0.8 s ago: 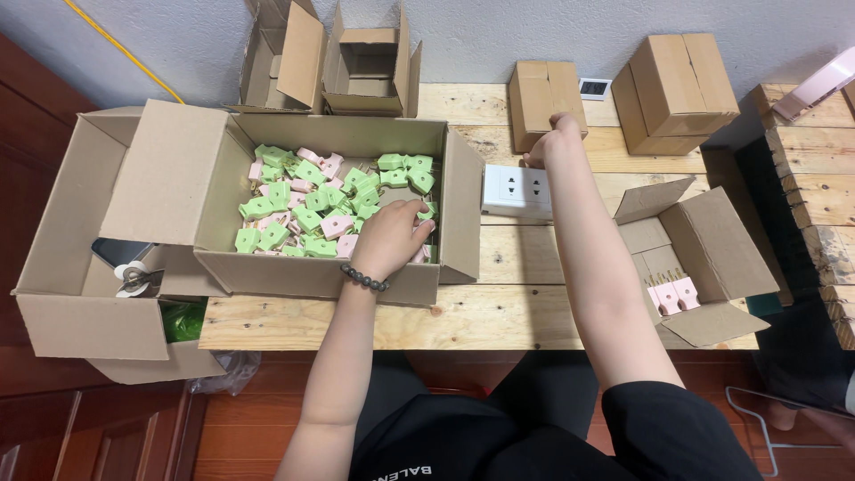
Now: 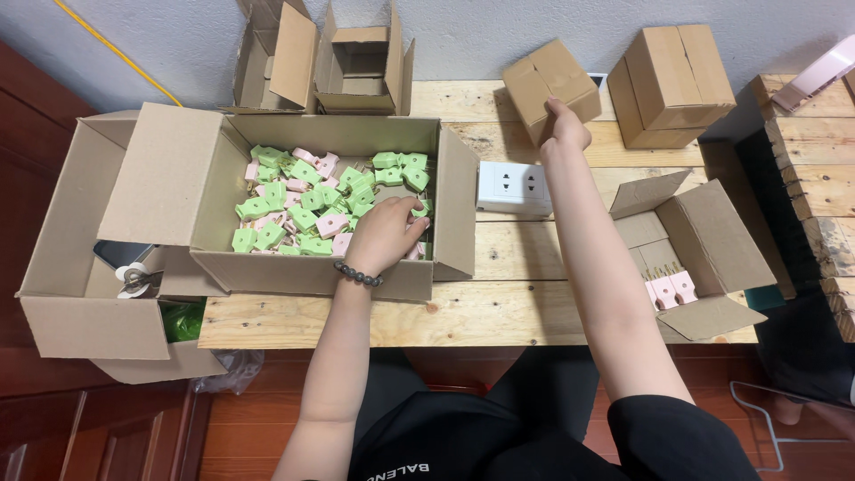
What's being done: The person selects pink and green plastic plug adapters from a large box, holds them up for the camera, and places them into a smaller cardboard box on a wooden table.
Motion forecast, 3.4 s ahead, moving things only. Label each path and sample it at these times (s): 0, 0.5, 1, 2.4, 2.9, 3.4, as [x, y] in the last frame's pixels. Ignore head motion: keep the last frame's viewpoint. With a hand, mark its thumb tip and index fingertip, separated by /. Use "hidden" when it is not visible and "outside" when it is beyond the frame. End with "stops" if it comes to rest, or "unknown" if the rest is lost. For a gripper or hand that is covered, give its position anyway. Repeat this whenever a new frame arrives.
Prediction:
small closed cardboard box: [550, 90] [542, 79] [530, 103] [526, 103] stops
right hand: [540, 94]/[564, 118] [538, 127]/[552, 89] [528, 127]/[525, 110] [518, 133]/[520, 108] [528, 133]/[523, 104] [521, 121]/[522, 105]

